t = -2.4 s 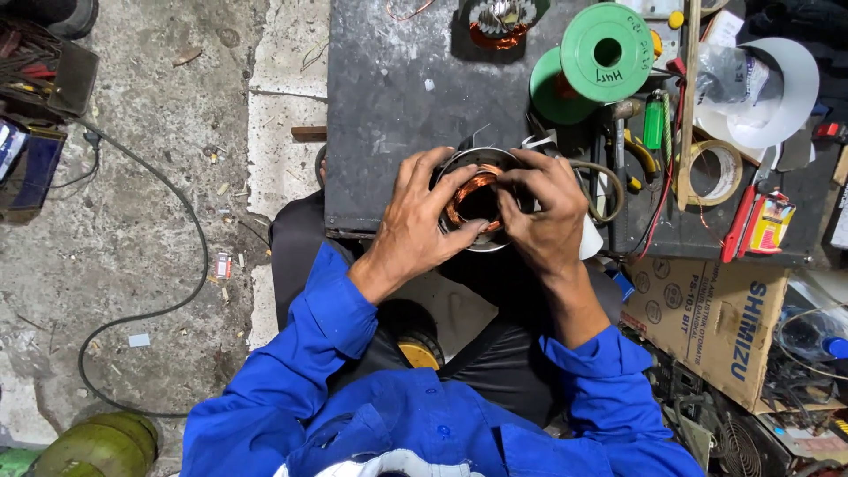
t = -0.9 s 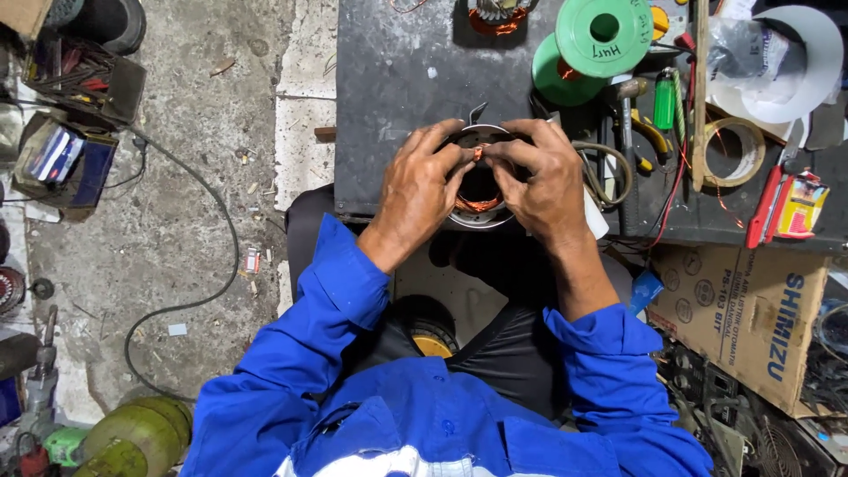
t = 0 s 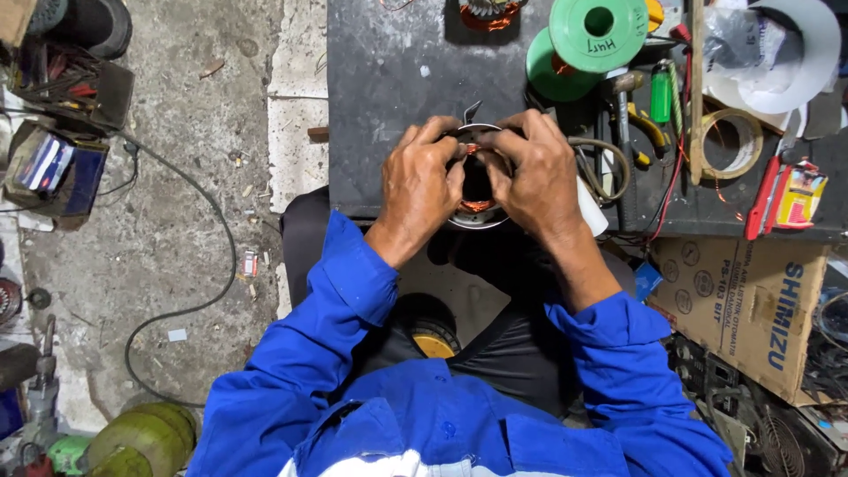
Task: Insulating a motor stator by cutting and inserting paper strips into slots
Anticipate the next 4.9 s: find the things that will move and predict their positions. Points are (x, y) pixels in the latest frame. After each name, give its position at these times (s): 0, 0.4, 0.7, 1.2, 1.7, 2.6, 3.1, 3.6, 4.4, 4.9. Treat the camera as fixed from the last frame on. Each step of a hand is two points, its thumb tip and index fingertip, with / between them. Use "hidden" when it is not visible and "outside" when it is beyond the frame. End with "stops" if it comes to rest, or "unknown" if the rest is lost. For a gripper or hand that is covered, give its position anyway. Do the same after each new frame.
left hand: (455, 167)/(460, 160) (455, 168)/(459, 161) (456, 166)/(460, 159) (458, 163)/(461, 157) (457, 172)/(485, 150) (461, 169)/(484, 146) (463, 169)/(479, 139) (475, 157)/(478, 156) (466, 162)/(483, 148) (460, 175)/(472, 156)
right hand: (482, 155)/(479, 147) (481, 154)/(477, 149) (481, 155)/(478, 146) (498, 160)/(492, 150) (503, 169)/(494, 157) (512, 178)/(499, 161) (512, 170)/(503, 158) (508, 170)/(501, 161) (512, 168)/(501, 156) (527, 167)/(510, 156)

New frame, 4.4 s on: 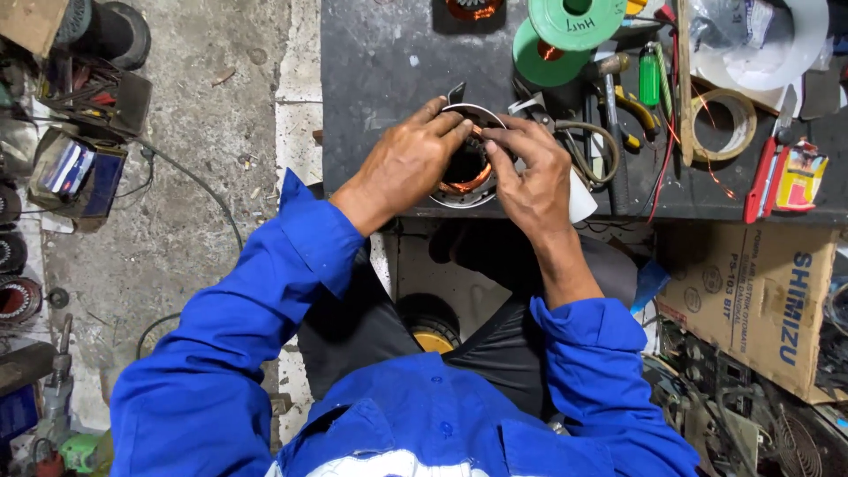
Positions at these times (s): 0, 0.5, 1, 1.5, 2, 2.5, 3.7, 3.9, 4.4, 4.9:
white insulation paper sheet: (580, 197) (580, 197) (580, 197) (563, 157) (543, 174) (516, 161) (503, 243) (487, 245) (479, 220) (441, 167)
left hand: (450, 136)/(468, 123) (445, 149)/(456, 130) (449, 141)/(449, 115) (455, 141)/(454, 109) (532, 222)/(514, 170) (476, 175)/(458, 151) (443, 284)/(480, 259) (446, 307)/(470, 278) (457, 231)/(466, 233) (422, 182)/(432, 157)
right hand: (494, 139)/(482, 127) (507, 136)/(491, 126) (583, 157)/(593, 139) (569, 169)/(593, 142) (574, 197)/(580, 170) (578, 192)/(606, 154) (520, 216)/(534, 188) (510, 216)/(522, 190) (566, 170)/(558, 156) (570, 189)/(580, 156)

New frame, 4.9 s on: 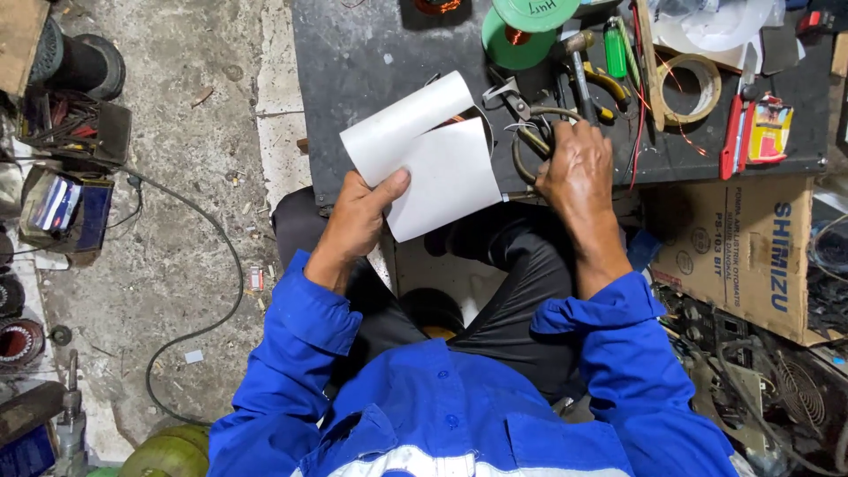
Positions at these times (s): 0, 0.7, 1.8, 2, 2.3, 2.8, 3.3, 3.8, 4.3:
white insulation paper sheet: (424, 156) (410, 149) (364, 150) (372, 155) (368, 151) (353, 146) (354, 144) (358, 132) (422, 139)
large metal scissors: (533, 118) (569, 125) (548, 102) (534, 92) (550, 101) (524, 103) (523, 106) (462, 283) (503, 265)
left hand: (408, 173)/(414, 149) (397, 162)/(402, 143) (350, 161)/(353, 142) (358, 163)/(360, 144) (354, 165)/(356, 145) (337, 158)/(338, 140) (338, 156)/(339, 139) (343, 144)/(344, 127) (405, 150)/(408, 126)
right hand: (551, 167)/(556, 135) (571, 169)/(578, 148) (533, 136)/(548, 123) (524, 123)/(544, 107) (540, 105)/(557, 110) (542, 138)/(550, 121) (538, 126)/(540, 109) (459, 299)/(468, 278) (494, 269)/(479, 257)

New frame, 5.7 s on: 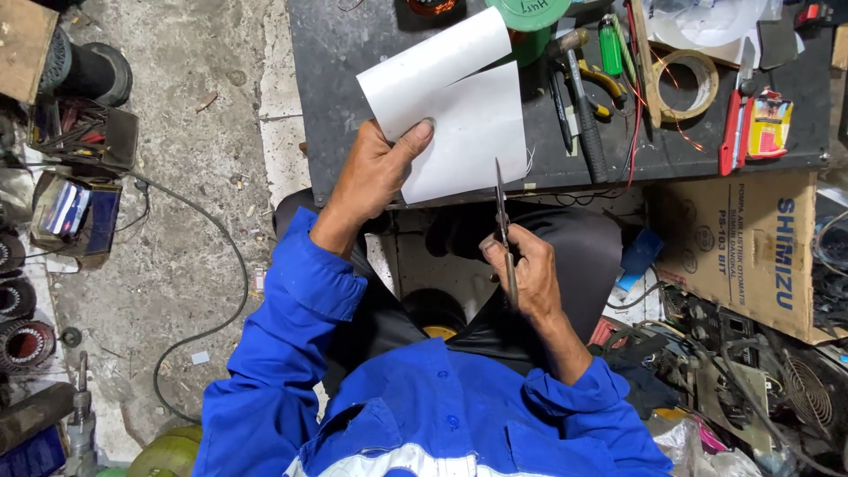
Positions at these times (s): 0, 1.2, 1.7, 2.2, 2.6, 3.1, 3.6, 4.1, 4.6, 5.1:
white insulation paper sheet: (448, 109) (444, 111) (446, 118) (452, 124) (456, 133) (457, 134) (459, 140) (461, 147) (465, 148) (471, 149)
large metal scissors: (504, 225) (502, 222) (503, 222) (506, 219) (509, 217) (511, 217) (512, 212) (512, 207) (516, 205) (521, 195)
left hand: (429, 122)/(444, 102) (437, 136)/(439, 115) (443, 144)/(445, 120) (449, 150)/(451, 124) (452, 157)/(452, 126) (452, 162)/(454, 124) (455, 169)/(457, 131) (459, 171)/(462, 138) (466, 163)/(468, 137) (481, 162)/(478, 141)
right hand: (482, 238)/(486, 253) (484, 240)/(492, 255) (481, 238)/(490, 252) (486, 233)/(492, 244) (485, 231)/(495, 245) (481, 223)/(491, 236) (479, 230)/(486, 233) (480, 220)/(487, 232) (484, 209)/(492, 226) (491, 193)/(498, 220)

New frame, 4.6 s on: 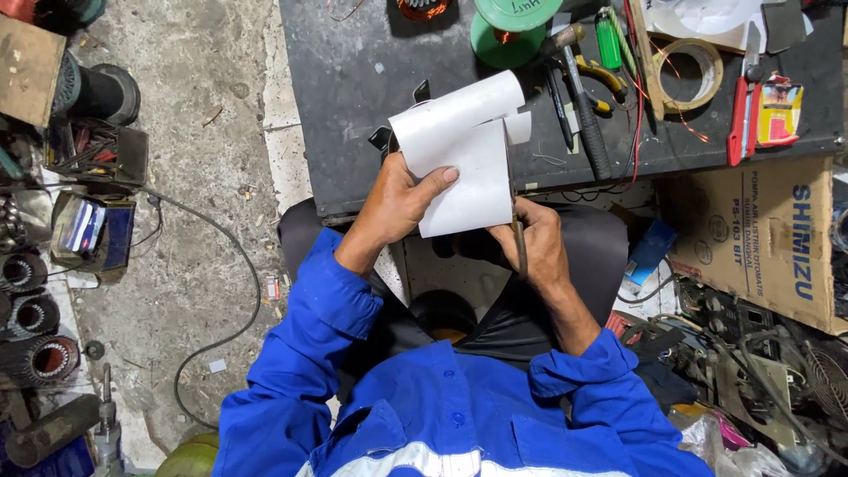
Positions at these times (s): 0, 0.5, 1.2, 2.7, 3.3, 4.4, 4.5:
white insulation paper sheet: (461, 152) (467, 153) (391, 86) (370, 92) stops
large metal scissors: (515, 207) (520, 196) (554, 158) (538, 105) (538, 104) (533, 217) (529, 220)
narrow white paper strip: hidden (520, 110) (520, 110) (520, 110) (520, 110) (478, 234) (474, 236)
left hand: (461, 168)/(462, 141) (476, 166)/(474, 145) (404, 100)/(387, 89) (401, 155)/(399, 137) (414, 151)/(411, 133) (487, 251)/(486, 212) (483, 247)/(480, 211)
right hand: (483, 212)/(492, 229) (490, 196)/(498, 223) (534, 161)/(555, 185) (534, 128)/(540, 127) (528, 122)/(541, 120) (491, 236)/(500, 220) (487, 239)/(496, 224)

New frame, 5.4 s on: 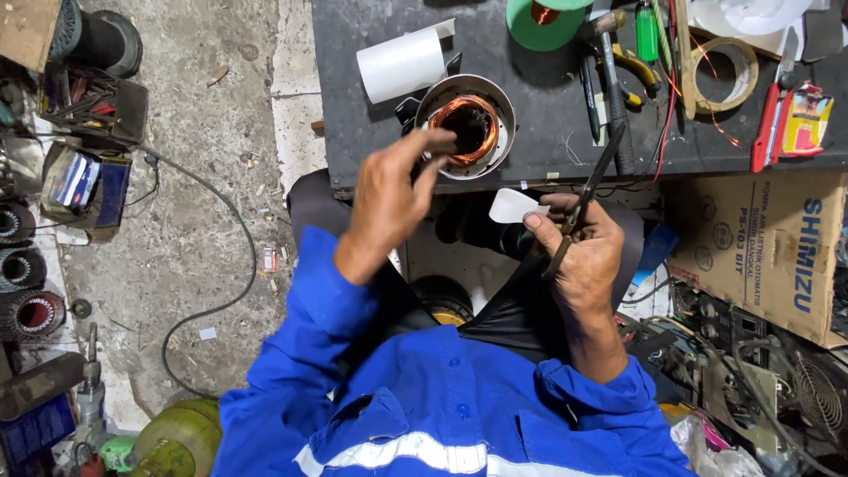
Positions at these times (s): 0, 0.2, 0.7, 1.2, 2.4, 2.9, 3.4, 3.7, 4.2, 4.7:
white insulation paper sheet: (403, 64) (403, 64) (403, 64) (403, 64) hidden hidden hidden (520, 64) (568, 99) (568, 99)
large metal scissors: (582, 205) (579, 207) (577, 206) (580, 202) (585, 198) (604, 179) (615, 183) (636, 183) (632, 174) (623, 184)
narrow white paper strip: (514, 207) (512, 206) (511, 207) (513, 205) (517, 201) (532, 184) (547, 176) (564, 170) (565, 160) (548, 171)
left hand: (446, 158)/(458, 138) (437, 146)/(452, 140) (441, 149)/(459, 148) (436, 145)/(459, 120) (417, 116)/(443, 101) unknown
right hand: (527, 213)/(546, 199) (525, 214)/(545, 200) (523, 212)/(542, 199) (525, 211)/(544, 197) (529, 207)/(548, 192) (547, 187)/(569, 174) (561, 186)/(574, 175) (580, 179)/(593, 169) (578, 171)/(593, 160) (561, 185)/(581, 171)

